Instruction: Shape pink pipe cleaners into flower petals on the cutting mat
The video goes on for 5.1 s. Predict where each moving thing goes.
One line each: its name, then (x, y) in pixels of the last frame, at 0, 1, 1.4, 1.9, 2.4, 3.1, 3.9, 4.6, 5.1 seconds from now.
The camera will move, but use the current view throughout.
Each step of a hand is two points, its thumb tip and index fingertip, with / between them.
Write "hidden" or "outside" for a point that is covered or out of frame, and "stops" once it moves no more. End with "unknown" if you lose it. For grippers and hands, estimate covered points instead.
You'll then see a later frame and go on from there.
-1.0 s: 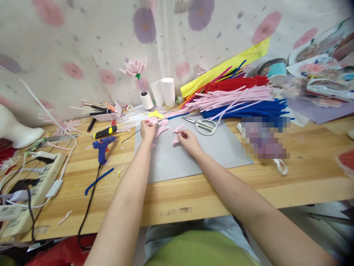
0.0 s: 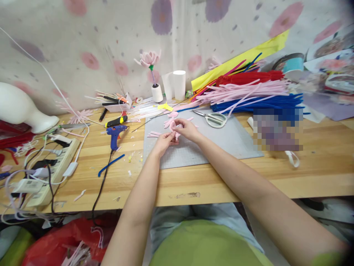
pink pipe cleaner petal: (173, 127) (162, 123) (164, 123) (168, 124) (170, 128) (146, 126) (156, 126) (161, 127) (162, 126)
pink pipe cleaner petal: (176, 129) (169, 122) (170, 122) (173, 122) (174, 125) (155, 121) (165, 122) (168, 124) (171, 123)
pink pipe cleaner petal: hidden (188, 132) (181, 127) (178, 128) (179, 129) (150, 125) (161, 125) (164, 128) (167, 127)
pink pipe cleaner petal: (173, 115) (173, 115) (173, 115) (173, 115) (173, 115) (185, 114) (173, 124) (175, 134) (179, 131)
left hand: (177, 131)/(178, 136) (169, 126)/(170, 130) (173, 128)/(173, 128) (177, 130)/(176, 132) (184, 136)/(181, 137) (159, 126)/(160, 128) (168, 128)/(170, 130) (171, 130)/(171, 131) (173, 130)/(174, 130)
right hand: (173, 128)/(172, 124) (188, 129)/(189, 125) (184, 126)/(186, 126) (184, 128)/(185, 127) (182, 124)/(186, 124) (181, 115)/(182, 117) (179, 126)/(174, 122) (177, 134)/(175, 132) (175, 131)/(177, 133)

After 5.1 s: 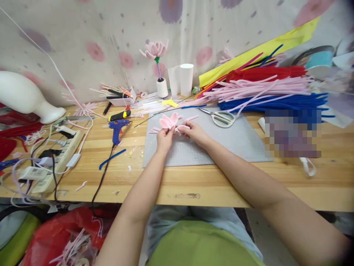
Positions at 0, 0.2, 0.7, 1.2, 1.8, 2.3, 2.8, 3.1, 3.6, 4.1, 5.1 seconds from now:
pink pipe cleaner petal: (165, 122) (167, 122) (169, 124) (171, 126) stops
pink pipe cleaner petal: (169, 123) (171, 124) (174, 126) (180, 134) (179, 134) (182, 135) (171, 130) (170, 133) (172, 136) (172, 135) (179, 134)
left hand: (176, 127)/(177, 126) (177, 128)/(177, 130) (178, 130)/(178, 133) (177, 134)/(178, 135) (178, 135)/(178, 135) (180, 134)/(179, 136) (173, 130)/(175, 132) (173, 132)/(175, 133) (174, 132)/(177, 131) (174, 132)/(177, 132) (180, 135)/(180, 135)
right hand: (178, 128)/(180, 130) (179, 127)/(182, 129) (179, 125)/(183, 127) (182, 123)/(183, 128) (181, 123)/(183, 127) (183, 119)/(186, 128) (176, 132)/(178, 133) (178, 130)/(177, 131) (180, 129)/(179, 129) (180, 129)/(181, 129) (179, 124)/(179, 119)

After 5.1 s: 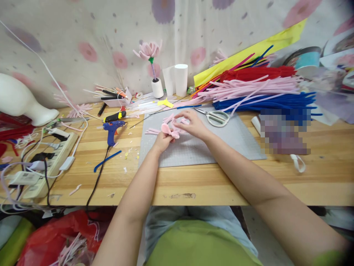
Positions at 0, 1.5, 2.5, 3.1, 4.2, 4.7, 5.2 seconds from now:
pink pipe cleaner petal: (171, 126) (174, 122) (173, 121) (175, 123) (177, 130) (176, 124) (175, 122)
pink pipe cleaner petal: (175, 134) (174, 132) (177, 136) (177, 140) (175, 142) (174, 139) (173, 136)
pink pipe cleaner petal: (177, 124) (181, 124) (180, 124) (181, 131) stops
left hand: (176, 136)/(176, 135) (176, 135)/(177, 135) (178, 134)/(179, 135) (174, 136)/(178, 135) (174, 136)/(178, 135) (174, 134)/(177, 129) (174, 131)/(175, 124)
right hand: (174, 125)/(175, 119) (172, 125)/(175, 127) (172, 125)/(174, 122) (184, 120)/(178, 120) (178, 125)/(178, 125) (177, 130)/(180, 131) (176, 130)/(176, 128)

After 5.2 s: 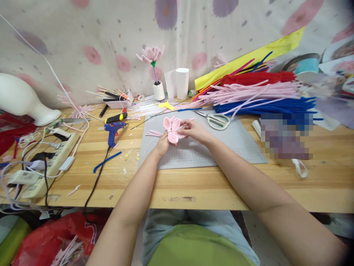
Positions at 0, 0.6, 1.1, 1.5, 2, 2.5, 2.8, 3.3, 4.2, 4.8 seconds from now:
pink pipe cleaner petal: (167, 124) (157, 123) (154, 127) stops
pink pipe cleaner petal: (175, 124) (163, 123) (160, 125) (160, 125) (160, 125) (160, 125) (160, 125) (160, 125) (160, 123) hidden
pink pipe cleaner petal: (173, 138) (168, 136) (173, 147) (173, 147) (173, 147) (173, 147) (173, 147) (173, 147) (163, 127) (163, 134)
pink pipe cleaner petal: (181, 133) (186, 133) (182, 137) (181, 135) (178, 136) (177, 136) (168, 132) (169, 139) hidden hidden
left hand: (175, 134)/(176, 126) (162, 133)/(166, 131) (174, 135)/(178, 130) (175, 132)/(177, 130) (173, 133)/(175, 137) (172, 132)/(173, 136) (164, 130)/(165, 129) (163, 137)/(169, 130) (158, 123)/(161, 121) (158, 124)/(161, 127)
right hand: (176, 132)/(177, 130) (181, 133)/(183, 135) (177, 137)/(181, 139) (177, 134)/(181, 136) (173, 135)/(178, 137) (173, 133)/(176, 139) (181, 122)/(177, 135) (178, 134)/(178, 134) (181, 130)/(182, 130) (180, 131)/(181, 131)

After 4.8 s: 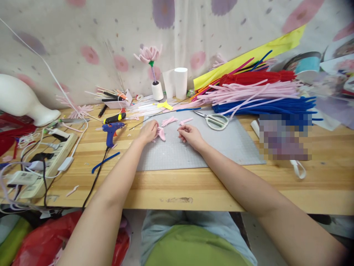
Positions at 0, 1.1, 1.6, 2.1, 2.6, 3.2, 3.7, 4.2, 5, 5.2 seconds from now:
pink pipe cleaner petal: (161, 134) (157, 113) stops
short folded pink pipe cleaner: (147, 134) (147, 134) (157, 148) (176, 147) stops
short folded pink pipe cleaner: hidden (146, 135) (153, 136) (162, 136) (163, 139) hidden hidden (159, 139) stops
short bent pink pipe cleaner: hidden hidden hidden hidden (171, 135) (172, 135) (176, 130) (175, 131) (208, 110) (219, 109)
left hand: (156, 124)/(159, 127) (154, 108)/(150, 108) (156, 143)/(159, 136) (160, 132)/(163, 128) (174, 138)/(171, 133) (171, 137)/(171, 136) (173, 135)/(172, 130) (175, 137)/(176, 139) (241, 153)/(226, 130) (247, 171)/(235, 143)
right hand: (178, 131)/(179, 131) (178, 132)/(177, 132) (183, 131)/(178, 128) (186, 132)/(180, 129) (176, 137)/(171, 134) (176, 138)/(170, 133) (176, 133)/(177, 131) (174, 132)/(178, 126) (211, 111)/(214, 109) (220, 108)/(224, 108)

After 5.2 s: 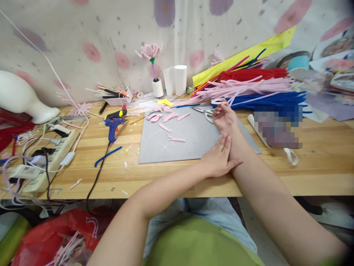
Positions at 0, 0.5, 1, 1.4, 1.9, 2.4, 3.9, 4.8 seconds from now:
short folded pink pipe cleaner: (177, 140) (172, 132) (168, 123) (168, 123) (168, 123) hidden (177, 131) (177, 134)
short folded pink pipe cleaner: (165, 128) (165, 128) (165, 128) (165, 128) (165, 128) hidden (174, 128) (173, 132)
short bent pink pipe cleaner: (218, 103) (200, 118) (199, 116) (195, 119) (193, 119) (190, 120) (187, 120) (184, 125)
left hand: (244, 159)/(234, 135) (181, 149)/(187, 141) (183, 149)/(182, 136) (177, 135)/(175, 128) (150, 138)/(139, 133) (174, 124)/(175, 115) (176, 125)/(174, 123) (175, 127)/(170, 123)
right hand: (219, 102)/(222, 102) (199, 115)/(196, 109) (200, 117)/(196, 112) (194, 118)/(192, 114) (191, 119)/(190, 116) (188, 120)/(186, 118) (184, 134)/(181, 132) (188, 127)/(188, 128)

